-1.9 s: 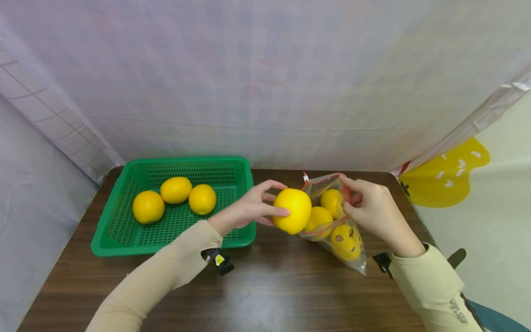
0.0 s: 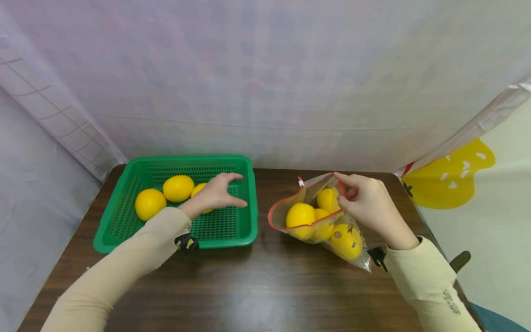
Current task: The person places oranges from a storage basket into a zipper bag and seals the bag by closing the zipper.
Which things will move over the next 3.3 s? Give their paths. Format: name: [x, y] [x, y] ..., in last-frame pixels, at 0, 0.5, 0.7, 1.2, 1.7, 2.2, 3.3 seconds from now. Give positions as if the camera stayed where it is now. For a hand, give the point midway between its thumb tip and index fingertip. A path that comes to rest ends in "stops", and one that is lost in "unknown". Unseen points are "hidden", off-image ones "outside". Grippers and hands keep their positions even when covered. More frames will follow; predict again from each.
orange: [202, 196] [202, 196] [202, 196] [204, 198] [205, 198] [206, 198] [237, 197]
left hand: [253, 189] [233, 185] [231, 188] [226, 193] [224, 195] [225, 195] [250, 188]

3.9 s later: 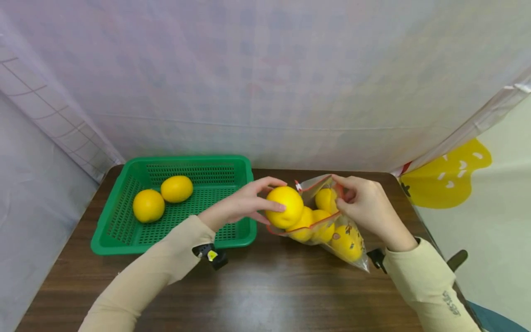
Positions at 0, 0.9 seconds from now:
orange: [285, 207] [313, 203]
left hand: [294, 196] [321, 190]

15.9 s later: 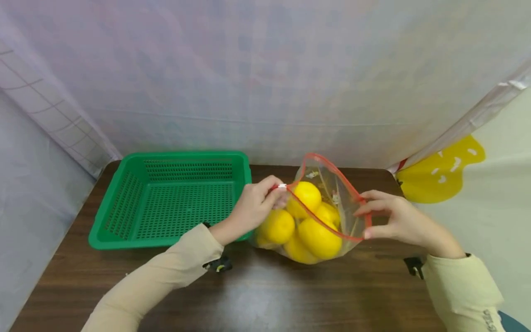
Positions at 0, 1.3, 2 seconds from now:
right hand: [361, 222] [349, 190] unknown

